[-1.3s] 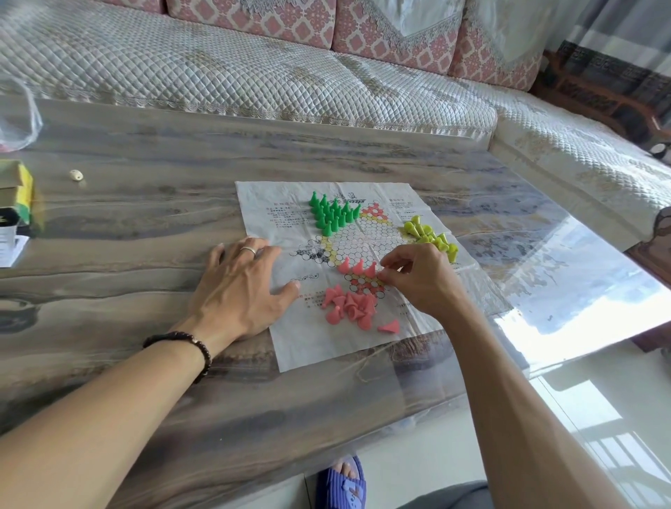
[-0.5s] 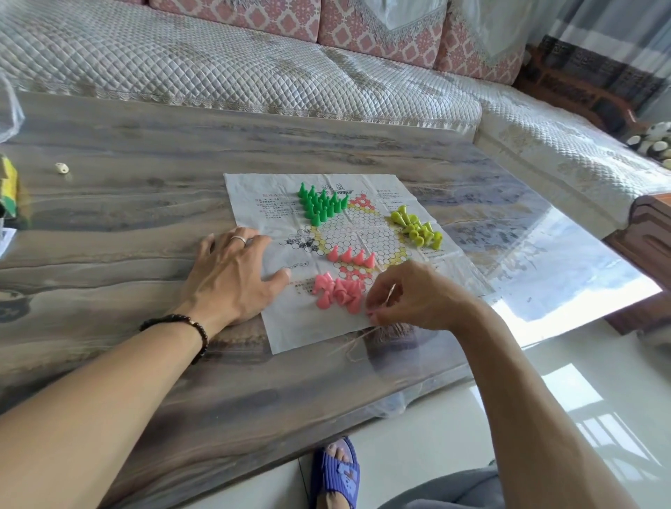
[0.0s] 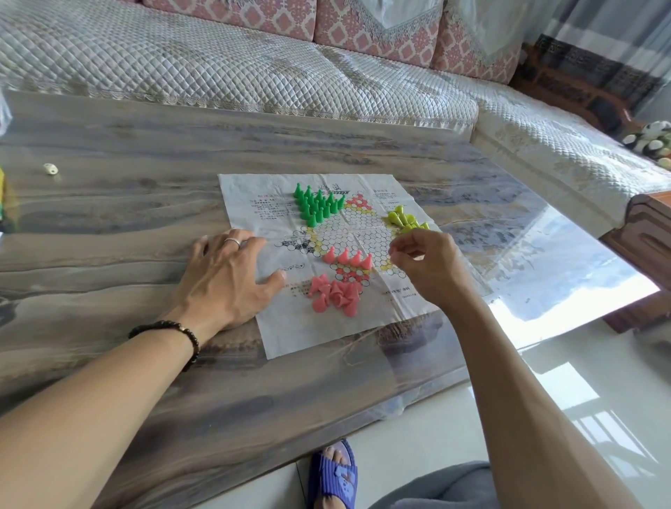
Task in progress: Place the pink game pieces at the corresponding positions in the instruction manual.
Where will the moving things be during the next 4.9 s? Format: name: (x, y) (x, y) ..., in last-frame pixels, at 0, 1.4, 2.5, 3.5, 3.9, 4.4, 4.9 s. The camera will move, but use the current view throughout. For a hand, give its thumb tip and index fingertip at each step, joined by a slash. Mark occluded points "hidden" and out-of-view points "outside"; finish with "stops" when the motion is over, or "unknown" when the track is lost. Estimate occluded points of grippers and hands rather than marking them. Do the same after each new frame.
pink cone game piece: hidden (323, 277) (339, 270) (335, 266) stops
pink cone game piece: hidden hidden (312, 289) (312, 289) (312, 289) (313, 288) (351, 234)
right hand: (395, 254)/(389, 249) (326, 270)/(315, 263) (354, 260)/(340, 264) (347, 253)/(337, 255) (340, 253)/(338, 249) (309, 279)/(311, 283) (354, 237)/(348, 235)

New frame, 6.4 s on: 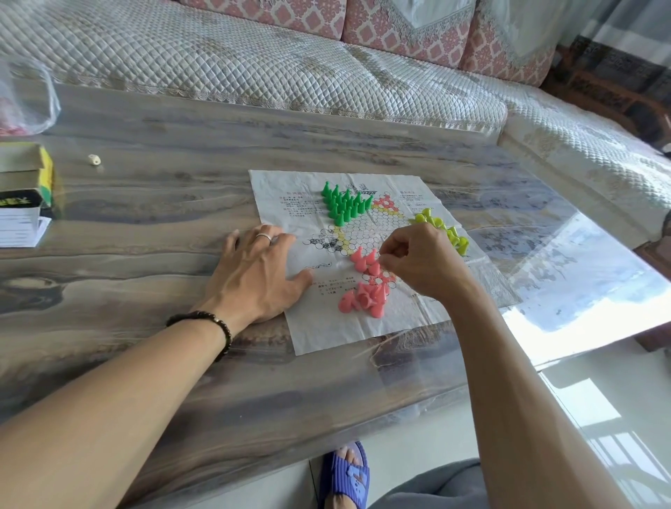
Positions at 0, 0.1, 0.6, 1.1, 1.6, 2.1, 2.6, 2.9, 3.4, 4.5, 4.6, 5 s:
pink cone game piece: hidden hidden (380, 286) (384, 272) stops
pink cone game piece: hidden hidden hidden hidden (380, 287) (380, 287) (381, 288) (404, 267) (404, 274) hidden hidden hidden
right hand: (385, 256)/(382, 255) (383, 262)/(383, 264) (389, 288)/(376, 288) (392, 273)/(389, 272) (401, 265)/(399, 270) (394, 261)/(397, 264) (388, 295)/(385, 296) (403, 262)/(404, 260) (406, 272)/(411, 270) (369, 273)/(372, 279) (364, 279)/(372, 281) (376, 282)/(375, 284)

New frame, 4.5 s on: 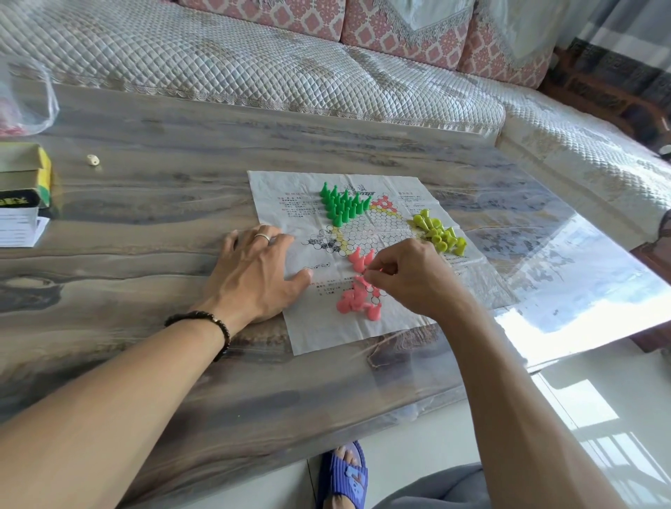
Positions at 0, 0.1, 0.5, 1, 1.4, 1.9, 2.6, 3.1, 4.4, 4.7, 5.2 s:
pink cone game piece: (374, 313) (374, 313) (374, 313) (374, 313) (374, 313) (374, 313) (385, 308) (380, 279) stops
pink cone game piece: hidden hidden hidden hidden hidden hidden (361, 305) (361, 305) (391, 280) (398, 291) (394, 288)
right hand: (368, 273)/(370, 279) (363, 280)/(370, 281) (374, 282)/(374, 285) (375, 280)/(379, 279) (376, 278)/(374, 277) (379, 268)/(376, 266) (395, 299)/(390, 302) (390, 269)/(385, 274) (389, 279)/(392, 279) (400, 289)/(398, 291) (407, 279)/(398, 281)

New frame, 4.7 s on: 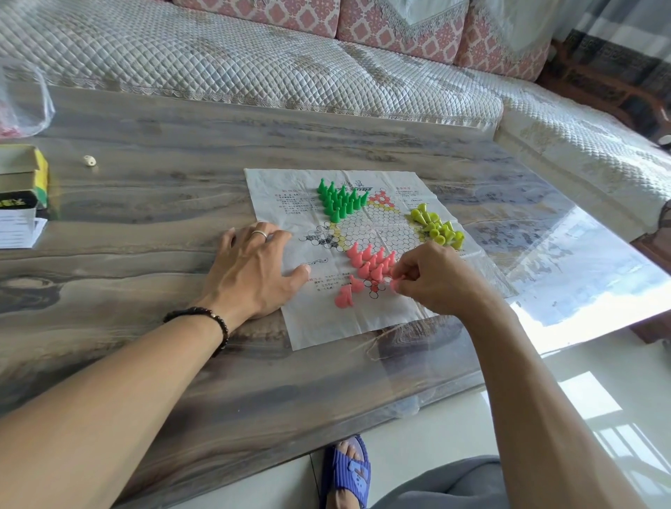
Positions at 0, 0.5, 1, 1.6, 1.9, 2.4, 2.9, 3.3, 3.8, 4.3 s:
pink cone game piece: (356, 284) (356, 284) (356, 284) (352, 284) (360, 283) (373, 282) stops
pink cone game piece: hidden hidden (347, 304) (347, 304) (347, 304) (347, 304) (347, 304) (347, 304) (347, 305) (395, 261)
right hand: (398, 283)/(396, 285) (405, 273)/(396, 275) (399, 271)/(392, 270) (351, 281)/(357, 279) (358, 288)/(354, 280) (384, 276)/(378, 277) (384, 272)/(373, 276) (374, 270)/(373, 268) (334, 304)/(349, 302) (397, 265)/(390, 268)

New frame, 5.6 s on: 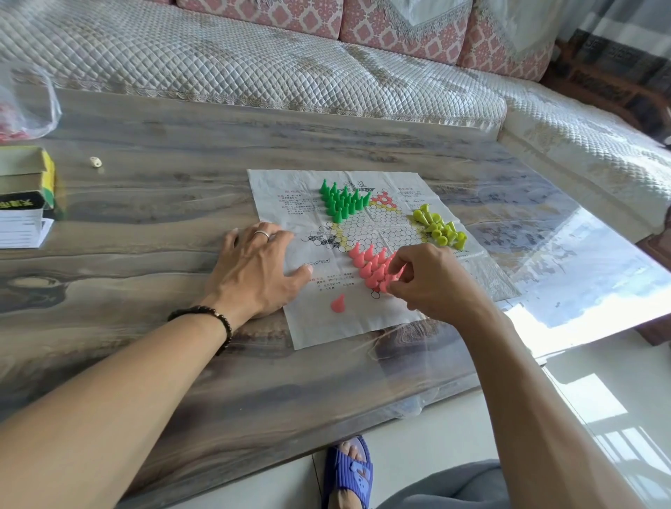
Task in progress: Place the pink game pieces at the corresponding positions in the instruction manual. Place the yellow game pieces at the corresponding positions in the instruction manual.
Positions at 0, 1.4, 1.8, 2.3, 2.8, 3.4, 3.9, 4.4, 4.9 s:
pink cone game piece: (338, 304) (379, 293) stops
yellow cone game piece: hidden hidden hidden hidden hidden (432, 230) (418, 212) (413, 215) (404, 213)
left hand: (312, 266)/(292, 233) (315, 263)/(289, 242) (315, 266)/(291, 245) (334, 256)/(324, 225) (343, 246)/(340, 236) (348, 249)/(341, 232) (347, 250)/(341, 232) (347, 252)/(342, 229) (347, 252)/(342, 226)
right hand: (391, 284)/(393, 281) (390, 288)/(381, 291) (386, 290)/(383, 290) (412, 245)/(409, 252) (453, 228)/(443, 222) (437, 240)/(433, 236) (427, 201)/(422, 196) (420, 212)/(415, 204) (408, 211)/(408, 201)

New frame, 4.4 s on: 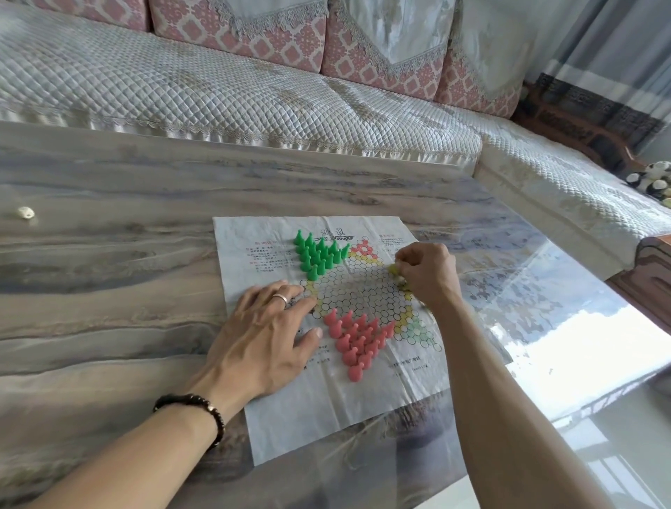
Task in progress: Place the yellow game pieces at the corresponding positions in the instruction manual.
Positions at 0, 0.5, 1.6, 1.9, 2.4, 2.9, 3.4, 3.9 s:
yellow cone game piece: hidden hidden (410, 261) (397, 271) (393, 275) stops
right hand: (403, 265)/(398, 256) (390, 263)/(390, 253) (416, 257)/(410, 249) (403, 268)/(399, 260) (398, 273)/(396, 269) (437, 258)/(430, 253) (421, 291)/(420, 278) (429, 291)/(426, 280)

